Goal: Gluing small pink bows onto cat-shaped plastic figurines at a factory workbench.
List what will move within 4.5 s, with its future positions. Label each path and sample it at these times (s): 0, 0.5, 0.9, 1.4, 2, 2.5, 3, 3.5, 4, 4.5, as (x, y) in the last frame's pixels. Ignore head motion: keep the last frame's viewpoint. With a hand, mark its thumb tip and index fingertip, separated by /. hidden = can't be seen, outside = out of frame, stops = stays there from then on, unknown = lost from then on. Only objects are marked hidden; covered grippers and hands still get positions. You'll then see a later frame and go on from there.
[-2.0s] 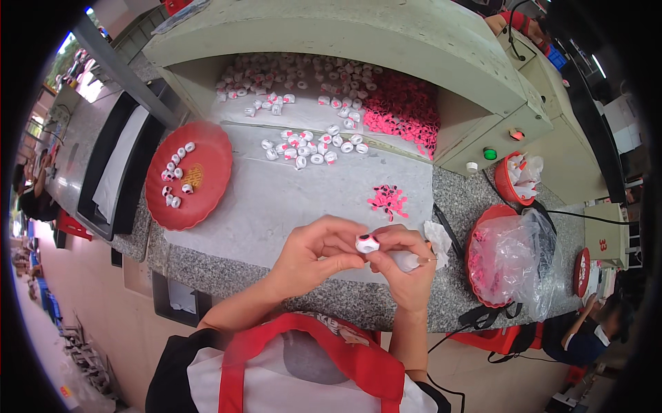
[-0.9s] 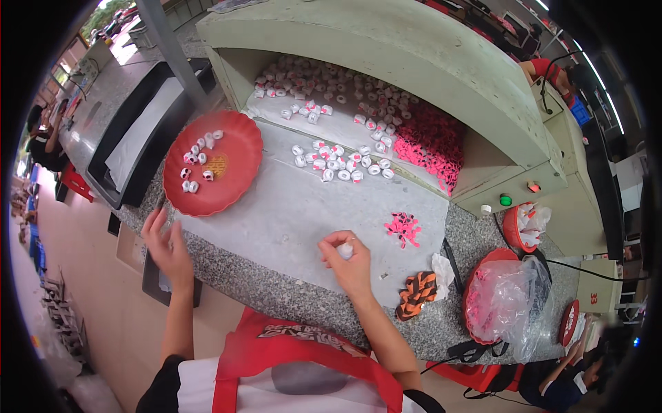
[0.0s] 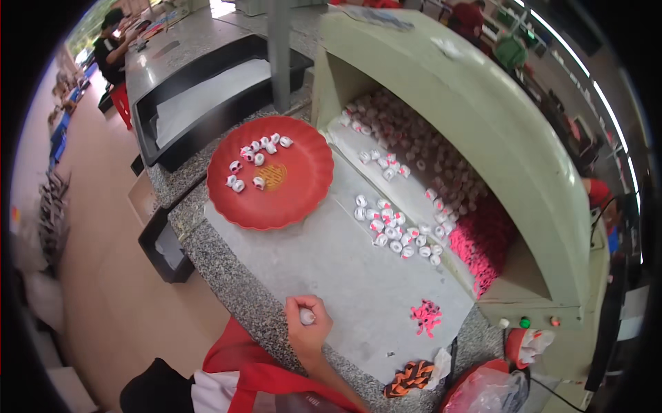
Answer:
clear glue bottle: (307, 316) (296, 309) (391, 338) (386, 360) (432, 398) outside (421, 412) outside outside outside
white cat figurine: (395, 246) (395, 246) (395, 246) (392, 257) (445, 345) (442, 364) stops
left hand: (227, 323)/(225, 317) (212, 320)/(214, 314) (306, 284)/(306, 283) (379, 252)/(382, 239) (421, 339)/(438, 317) (414, 355)/(433, 337) (415, 351)/(432, 332) (411, 348)/(431, 331) (410, 351)/(429, 333) (409, 355)/(426, 332)
right hand: (291, 300)/(294, 302) (279, 296)/(286, 298) (380, 321)/(381, 324) (376, 352)/(399, 342) (430, 393)/(448, 383) (408, 408)/(431, 406) (412, 398)/(437, 398) (408, 401)/(433, 398) (410, 400)/(433, 398) (414, 404)/(436, 404)

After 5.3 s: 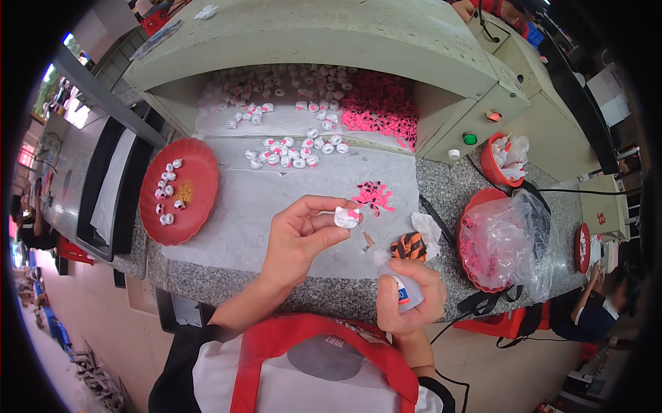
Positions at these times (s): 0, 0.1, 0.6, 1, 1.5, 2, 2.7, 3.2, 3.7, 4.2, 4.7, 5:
clear glue bottle: (401, 287) (400, 288) (399, 286) (401, 286) (412, 263) (407, 268) (416, 270) (423, 282) (422, 277) (446, 274) (458, 290) (430, 273)
orange and black striped cloth: (410, 247) (410, 247) (410, 247) (410, 247) (400, 257) (377, 252) (395, 255) (396, 270) (396, 275) (395, 250) (429, 260) (427, 252)
white cat figurine: (347, 217) (347, 217) (347, 219) (346, 215) (372, 224) (375, 238) (381, 261) (384, 246) (397, 262) (424, 260) (437, 266) (398, 252)
right hand: (384, 275)/(400, 261) (384, 276)/(398, 262) (381, 278)/(398, 261) (384, 278)/(400, 259) (403, 259)/(416, 253) (385, 250)/(395, 250) (392, 253)/(400, 249) (402, 270)/(416, 255) (394, 274)/(399, 248) (426, 270)/(425, 247) (428, 279)/(445, 257) (398, 271)/(410, 243)

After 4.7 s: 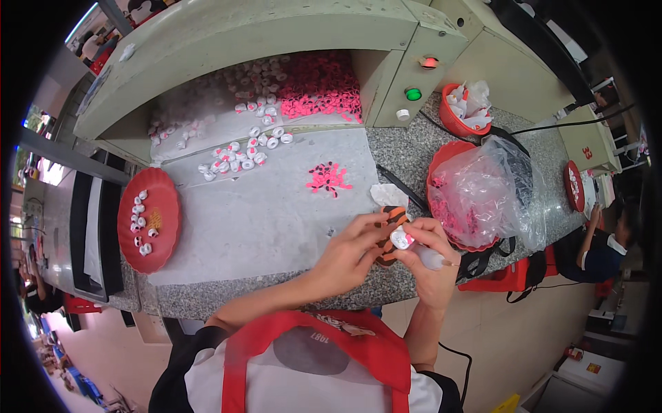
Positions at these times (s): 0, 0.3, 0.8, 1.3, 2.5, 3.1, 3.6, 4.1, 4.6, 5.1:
clear glue bottle: (431, 259) (395, 246) (389, 254) (356, 282) (357, 279) (351, 273) (346, 273) (356, 270) (358, 196) (368, 208)
white cat figurine: (401, 237) (353, 231) (301, 208) (293, 216) (296, 215) (295, 216) (294, 216) (296, 213) (283, 212) (282, 207)
left hand: (377, 250)/(395, 229) (352, 245)/(358, 211) (310, 226)/(302, 187) (303, 231)/(292, 202) (304, 232)/(295, 201) (303, 230)/(295, 202) (300, 230)/(294, 202) (304, 229)/(297, 196) (290, 226)/(283, 200) (298, 222)/(291, 197)
right hand: (396, 253)/(408, 226) (360, 251)/(365, 218) (378, 252)/(392, 223) (341, 270)/(352, 252) (341, 270)/(350, 252) (336, 265)/(344, 249) (332, 265)/(337, 249) (341, 264)/(347, 246) (347, 197)/(353, 191) (338, 207)/(338, 199)

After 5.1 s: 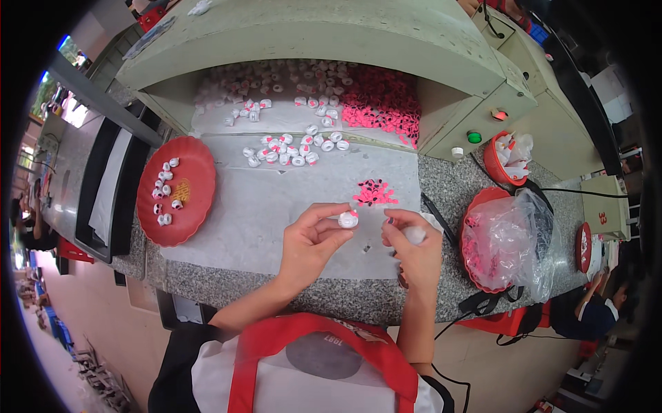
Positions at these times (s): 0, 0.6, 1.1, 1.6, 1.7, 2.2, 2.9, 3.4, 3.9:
clear glue bottle: (414, 234) (403, 249) (398, 250) (398, 248) (400, 244) (402, 252) (361, 230) (393, 235) (401, 236)
white cat figurine: (348, 219) (362, 237) (366, 232) (367, 231) (366, 225) (369, 245) (324, 224) (172, 195) (172, 195)
white cat figurine: (298, 160) (298, 160) (298, 160) (298, 160) (298, 160) (298, 160) (298, 160) (314, 175) (336, 196)
small pink and black bow: (389, 220) (358, 241) (366, 232) (366, 232) (365, 226) (366, 236) hidden hidden hidden
left hand: (347, 233)/(346, 208) (352, 246)/(358, 221) (357, 241)/(364, 217) (356, 236)/(361, 217) (353, 227)/(358, 208) (355, 249)/(356, 233) (316, 227)/(317, 216) (301, 169)/(305, 156) (318, 197)/(335, 177)
right hand: (386, 227)/(387, 219) (368, 241)/(378, 235) (366, 240)/(373, 227) (368, 241)/(372, 228) (367, 238)/(373, 224) (370, 253)/(377, 235) (333, 233)/(341, 224) (375, 239)/(383, 227) (393, 239)/(400, 217)

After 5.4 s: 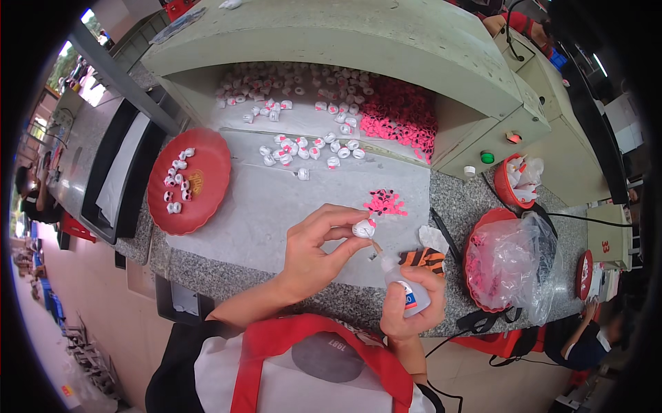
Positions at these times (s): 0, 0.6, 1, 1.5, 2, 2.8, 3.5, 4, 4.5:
clear glue bottle: (407, 290) (411, 294) (410, 298) (413, 298) (411, 292) (389, 214) (404, 250) (399, 259) (426, 272)
orange and black striped cloth: (424, 261) (424, 261) (424, 261) (424, 261) (424, 261) (424, 261) (424, 261) (424, 261) (415, 271)
white cat figurine: (363, 228) (366, 229) (366, 230) (365, 229) (366, 229) (338, 213) (362, 230) (367, 237) (354, 221)
small pink and black bow: hidden hidden hidden hidden hidden hidden (363, 238) (370, 241) (349, 225)
left hand: (359, 241)/(361, 216) (362, 240)/(362, 216) (362, 243)/(360, 216) (361, 244)/(358, 215) (361, 244)/(359, 215) (338, 226)/(335, 204) (356, 246)/(364, 221) (359, 245)/(368, 225) (343, 230)/(346, 215)
right hand: (390, 286)/(407, 272) (393, 284)/(412, 270) (393, 288)/(412, 274) (397, 288)/(415, 275) (397, 283)/(413, 269) (381, 212)/(395, 211) (374, 241)/(381, 236) (370, 248)/(375, 235) (419, 268)/(434, 258)

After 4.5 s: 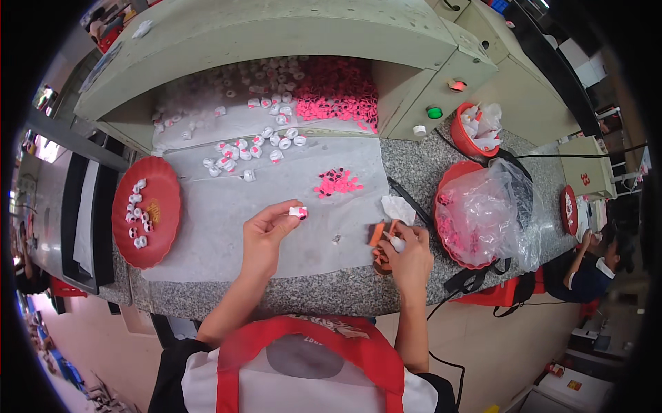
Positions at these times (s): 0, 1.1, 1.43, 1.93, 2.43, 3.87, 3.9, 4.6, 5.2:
clear glue bottle: (397, 244) (361, 249) (350, 253) (350, 244) (347, 226) (366, 274) (366, 273) (365, 278) (368, 279)
orange and black striped cloth: (383, 246) (360, 236) stops
white cat figurine: (298, 213) (311, 240) (305, 236) (294, 245) (152, 209) (147, 225) stops
white cat figurine: (248, 176) (248, 176) (248, 176) (248, 176) (248, 176) (307, 220) stops
small pink and black bow: (302, 216) (329, 238) (323, 236) (312, 235) hidden hidden hidden hidden hidden
left hand: (297, 223)/(298, 207) (313, 244)/(320, 224) (305, 238)/(309, 216) (304, 256)/(303, 236) (171, 211)/(164, 201) (307, 233)/(301, 204) (307, 233)/(301, 205) (306, 233)/(303, 207) (305, 239)/(302, 205)
right hand: (389, 241)/(402, 228) (325, 247)/(331, 225) (320, 250)/(326, 226) (312, 252)/(321, 233) (320, 228)/(324, 223) (353, 271)/(363, 252) (353, 271)/(363, 251) (349, 271)/(360, 252) (352, 276)/(362, 256)

